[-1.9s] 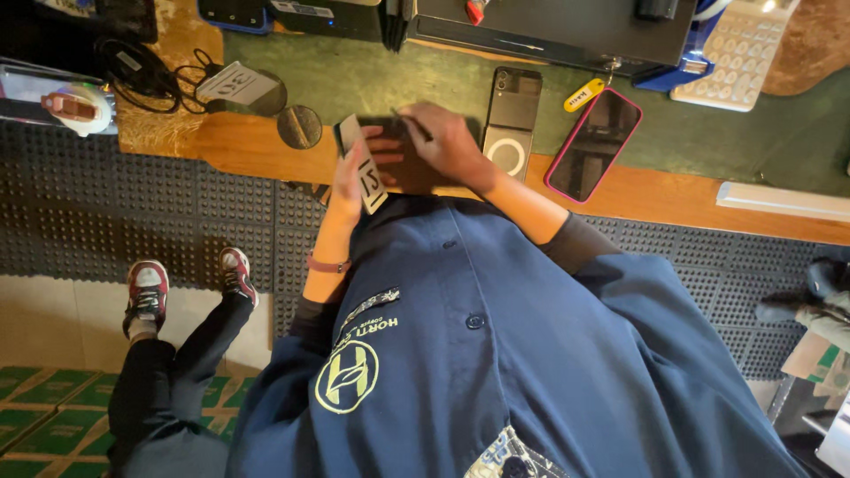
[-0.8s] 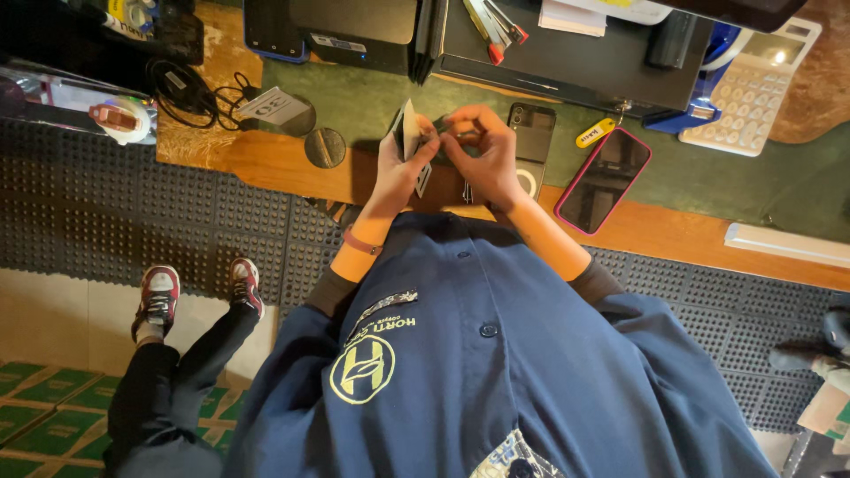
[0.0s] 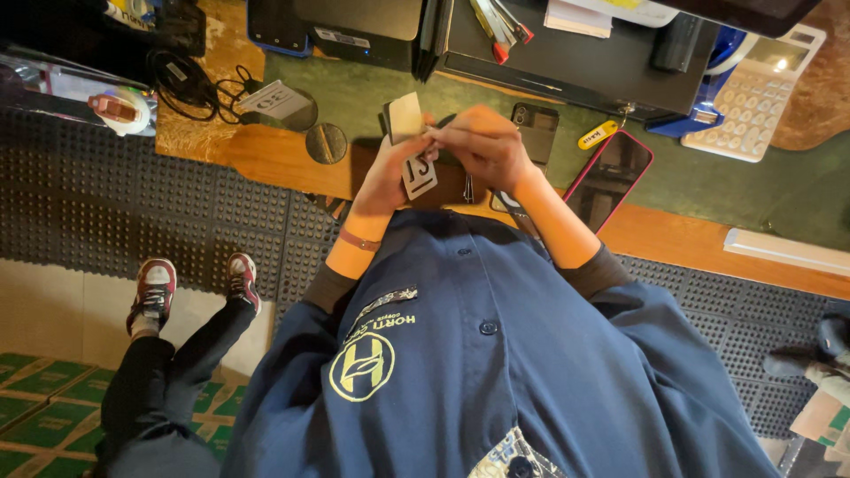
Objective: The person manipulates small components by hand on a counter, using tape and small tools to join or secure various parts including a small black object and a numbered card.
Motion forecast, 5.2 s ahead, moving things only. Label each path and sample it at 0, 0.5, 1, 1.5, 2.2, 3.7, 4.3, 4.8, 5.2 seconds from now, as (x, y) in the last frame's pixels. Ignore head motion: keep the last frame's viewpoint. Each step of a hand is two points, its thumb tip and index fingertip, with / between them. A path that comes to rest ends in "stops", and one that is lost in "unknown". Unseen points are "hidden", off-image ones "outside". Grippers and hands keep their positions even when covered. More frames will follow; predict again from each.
number 12 card: (412, 146) (393, 136) (418, 157) (419, 147) (383, 134) (313, 199) (304, 176) (285, 181) (256, 188)
crumpled scrap of clear tape: hidden hidden hidden (462, 138) hidden (466, 112) stops
left hand: (423, 135)/(429, 121) (417, 125)/(411, 117) (437, 170)/(435, 158) (430, 158)/(434, 137) (304, 106)/(433, 85) (302, 177)/(321, 165) (318, 172)/(310, 153) (289, 190)/(288, 155) (257, 205)/(272, 159)
right hand: (443, 139)/(435, 130) (430, 124)/(424, 116) (445, 155)/(450, 146) (462, 154)/(472, 145) (469, 137)/(478, 127) (689, 97)/(722, 89) (697, 104)/(710, 93) (656, 129)/(705, 87) (695, 124)/(735, 107)

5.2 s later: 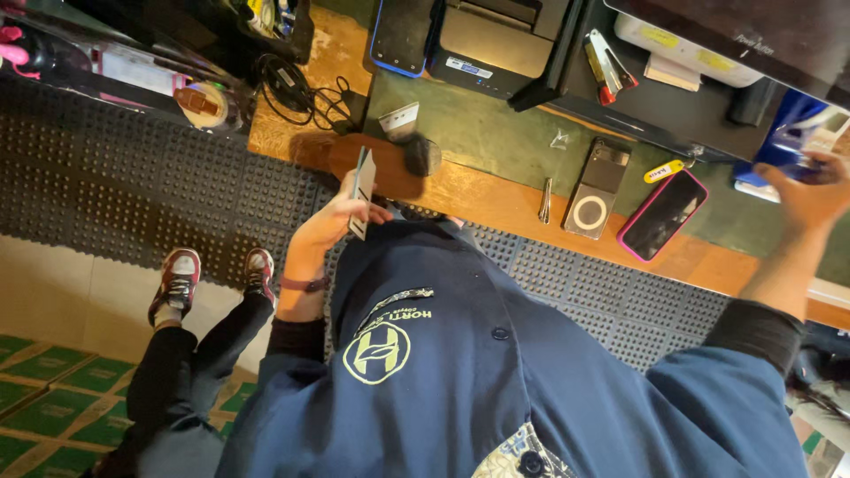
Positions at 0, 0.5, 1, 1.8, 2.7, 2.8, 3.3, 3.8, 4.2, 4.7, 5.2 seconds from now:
number 12 card: (361, 193) (381, 203) (419, 184) (433, 157) (434, 166) (436, 165) (446, 154) (439, 166) (445, 162) (440, 171) (443, 158)
blue tape dispenser: (792, 143) (628, 205) (504, 177) stops
left hand: (365, 209)/(375, 166) (366, 204)/(386, 193) (397, 190)/(413, 188) (417, 150)/(425, 153) (424, 154)/(428, 157) (425, 156)/(429, 158) (415, 174)/(427, 135) (412, 194)/(417, 167) (427, 180)/(419, 141) (427, 191)/(436, 132) (427, 166)/(429, 156)
right hand: (765, 169)/(802, 157) (610, 271)/(647, 253) (516, 202)/(521, 195) (512, 236)/(512, 234) (434, 188)/(465, 180) (431, 175)/(461, 170) (437, 175)/(467, 177) (440, 176)/(463, 171) (448, 172)/(465, 156) (449, 174)/(459, 161) (450, 170)/(457, 154)

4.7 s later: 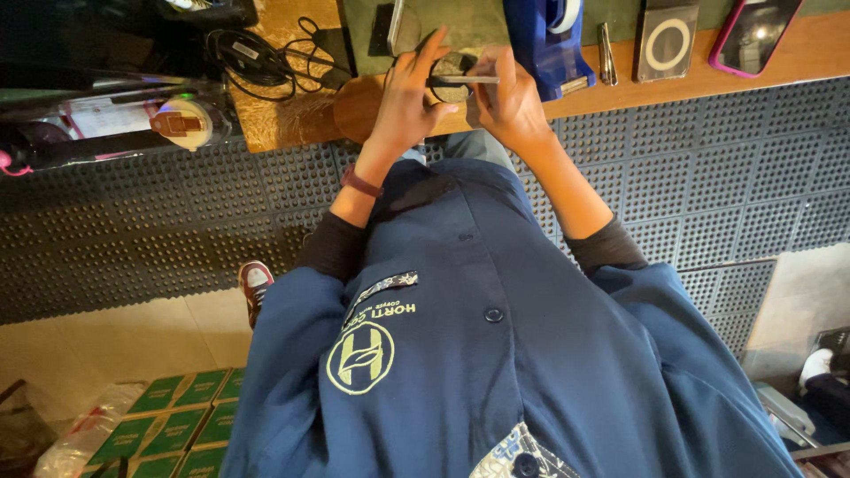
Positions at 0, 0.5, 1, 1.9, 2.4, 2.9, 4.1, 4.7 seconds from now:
number 12 card: (464, 80) (461, 63) (468, 74) (472, 64) (469, 60) stops
left hand: (456, 111)/(440, 32) (445, 81)/(443, 68) (445, 84)/(454, 67) (454, 74)/(450, 63) (454, 76)/(450, 62) (454, 73)/(450, 65) (443, 81)/(447, 69) (442, 79)/(447, 61)
right hand: (474, 80)/(483, 57) (473, 73)/(477, 49) (477, 71)/(503, 22) (472, 105)/(475, 97) (473, 94)/(467, 78) (467, 95)/(462, 69) (456, 78)/(476, 79) (466, 74)/(474, 58)

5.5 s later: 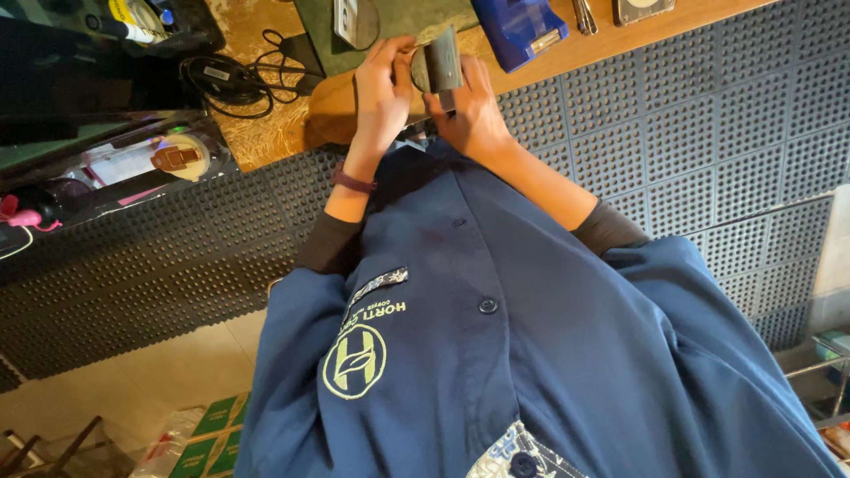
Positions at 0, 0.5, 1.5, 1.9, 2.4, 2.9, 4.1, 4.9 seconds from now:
number 12 card: (442, 60) (443, 61) (440, 38) (440, 43) stops
round black slotted base: (426, 68) (433, 80) (430, 45) stops
left hand: (406, 65)/(415, 41) (455, 90)/(437, 15) (431, 55)/(411, 6) (423, 91)/(416, 82) (442, 120)/(439, 104) (411, 72)/(410, 63) (406, 65)/(396, 67) (408, 57)/(393, 45)
right hand: (430, 94)/(438, 64) (425, 109)/(426, 66) (563, 78)/(562, 85) (559, 76)/(560, 80) (465, 110)/(462, 99) (455, 69)/(461, 46) (450, 52)/(449, 42) (453, 44)/(450, 20)

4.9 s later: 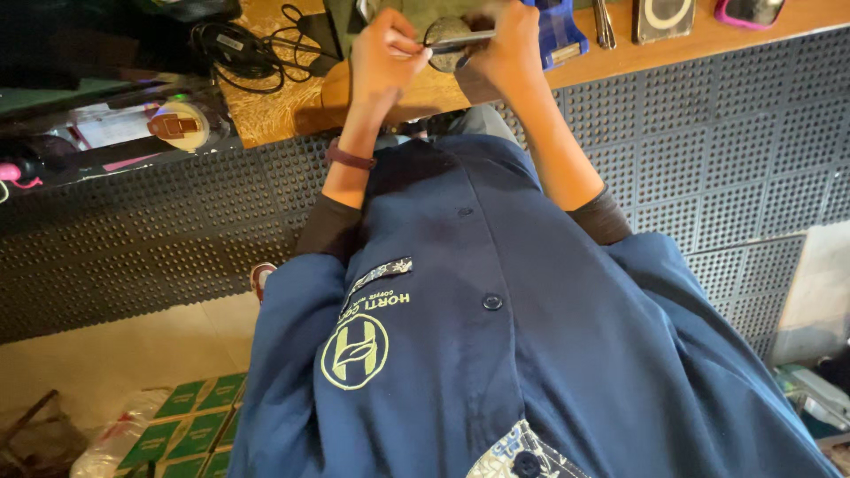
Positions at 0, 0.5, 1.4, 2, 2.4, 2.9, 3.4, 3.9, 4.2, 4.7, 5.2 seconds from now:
number 12 card: (460, 40) (422, 72) (415, 81) outside outside outside outside outside hidden hidden hidden
round black slotted base: (448, 44) (428, 76) (421, 79) hidden hidden hidden hidden hidden hidden hidden hidden
number 30 card on round stand: (368, 9) (368, 9) outside (258, 114) (265, 93) (271, 72) (290, 60) outside hidden hidden hidden
left hand: (427, 49)/(413, 36) (407, 81)/(407, 63) outside (272, 111)/(253, 100) (248, 141)/(230, 124) (278, 80)/(272, 57) (301, 74)/(296, 51) outside outside outside outside
right hand: (473, 41)/(473, 17) (456, 79)/(454, 62) (442, 108)/(408, 52) outside outside outside outside outside outside outside outside

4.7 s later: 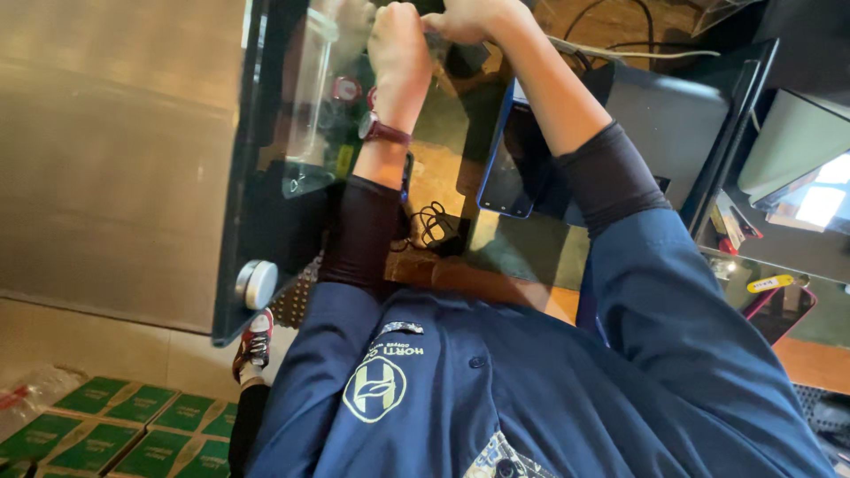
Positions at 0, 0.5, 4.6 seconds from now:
left hand: (408, 32)/outside (394, 34)/outside (482, 143)/(471, 111)
right hand: (423, 25)/(454, 16) (412, 13)/(421, 16) (457, 72)/(474, 58)

